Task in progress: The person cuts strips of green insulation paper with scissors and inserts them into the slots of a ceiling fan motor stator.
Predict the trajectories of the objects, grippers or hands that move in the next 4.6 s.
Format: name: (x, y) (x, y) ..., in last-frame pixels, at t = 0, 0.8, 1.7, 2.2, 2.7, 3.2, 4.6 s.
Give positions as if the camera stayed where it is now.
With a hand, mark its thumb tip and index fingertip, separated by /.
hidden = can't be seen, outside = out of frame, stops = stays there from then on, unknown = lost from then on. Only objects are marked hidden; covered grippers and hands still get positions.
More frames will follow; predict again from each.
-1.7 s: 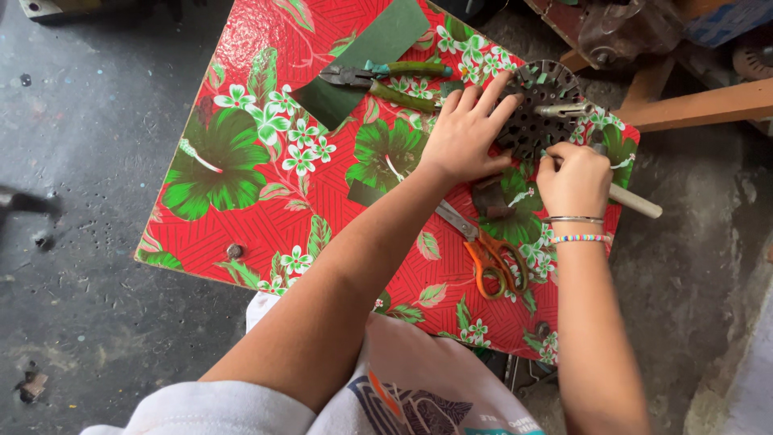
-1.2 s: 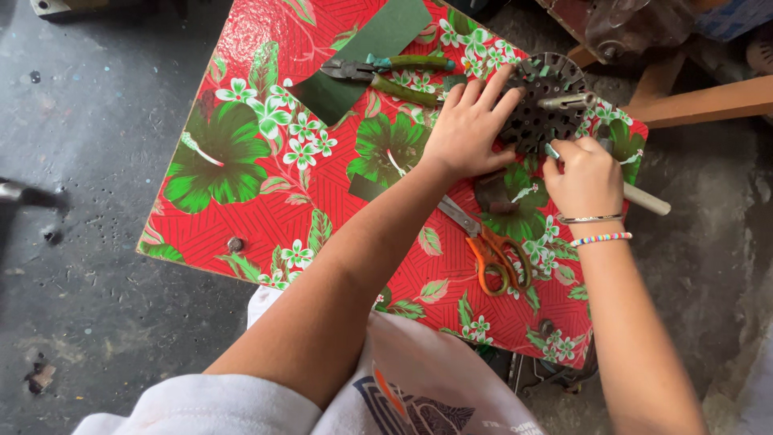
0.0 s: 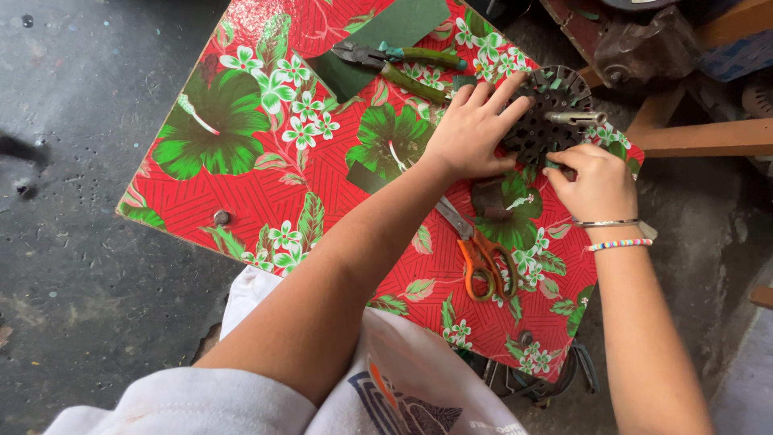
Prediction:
round slotted fan stator with shaft: (548, 116) (551, 117) (556, 121) (555, 121) (554, 119) (555, 120) (580, 129)
orange-handled scissors: (472, 244) (472, 244) (472, 244) (472, 244) (472, 244) (472, 244) (477, 260)
short green insulation paper strip: (365, 179) (365, 179) (365, 179) (365, 179) (365, 179) (365, 179) (439, 252)
left hand: (509, 163)/(525, 100) (509, 162)/(531, 102) (510, 163)/(534, 107) (510, 164)/(535, 108) (510, 166)/(533, 107) (511, 166)/(540, 104) (437, 247)/(424, 185)
right hand: (549, 171)/(551, 158) (550, 169)/(554, 156) (566, 176)/(576, 159) (561, 167)/(562, 160) (548, 179)/(558, 158) (542, 193)/(556, 164) (497, 280)/(510, 265)

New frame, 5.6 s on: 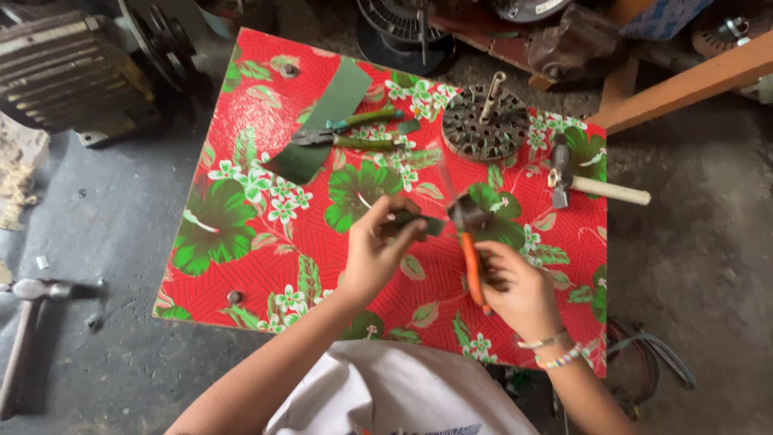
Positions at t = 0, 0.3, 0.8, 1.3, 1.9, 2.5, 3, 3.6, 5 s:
orange-handled scissors: (466, 245) (479, 222) (486, 227) (469, 229) (459, 246) (454, 252) (456, 260) (460, 266) (460, 266)
short green insulation paper strip: (420, 224) (425, 199) (442, 167) (447, 186) (441, 195) (434, 201) (406, 209) stops
left hand: (417, 227)/(410, 215) (430, 202)/(419, 191) (444, 168)/(447, 176) (444, 185)/(443, 195) (440, 199)/(437, 209) (436, 202)/(435, 210) (412, 210)/(406, 214) (405, 210)/(393, 188) (401, 212)/(376, 162)
right hand: (477, 281)/(480, 244) (480, 274)/(495, 223) (474, 271)/(493, 213) (450, 275)/(477, 218) (450, 289)/(468, 237) (450, 293)/(465, 250) (458, 293)/(474, 253) (532, 159)/(533, 144) (507, 161)/(518, 141)

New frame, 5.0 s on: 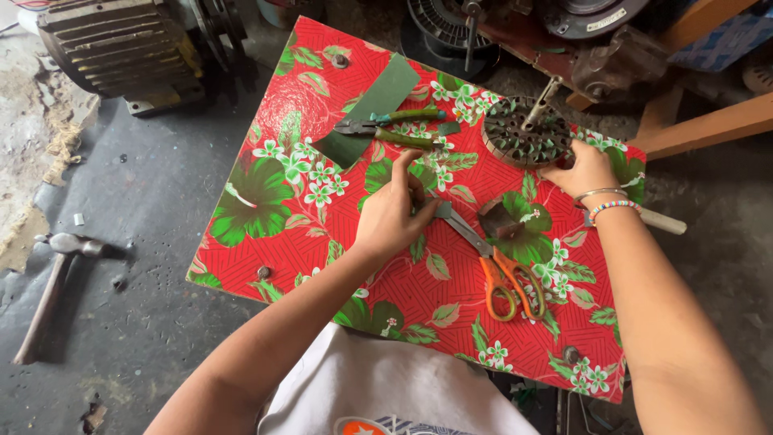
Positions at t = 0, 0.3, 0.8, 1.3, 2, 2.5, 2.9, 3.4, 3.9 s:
small folded green paper piece: hidden hidden hidden hidden hidden hidden (518, 207) (498, 210) (496, 217)
small hammer with pale handle: (647, 216) (637, 208) (628, 188) stops
left hand: (434, 205)/(415, 152) (436, 204)/(411, 151) (438, 204)/(417, 155) (439, 206)/(422, 160) (441, 206)/(425, 163) (437, 206)/(430, 177) (496, 235)/(515, 198) (502, 226)/(514, 200) (501, 235)/(505, 212)
right hand: (542, 169)/(555, 150) (538, 170)/(554, 154) (539, 175)/(555, 165) (539, 176)/(551, 169) (537, 177)/(552, 168) (550, 191)/(555, 188) (524, 211)/(522, 196) (511, 217)/(510, 196) (519, 221)/(507, 205)

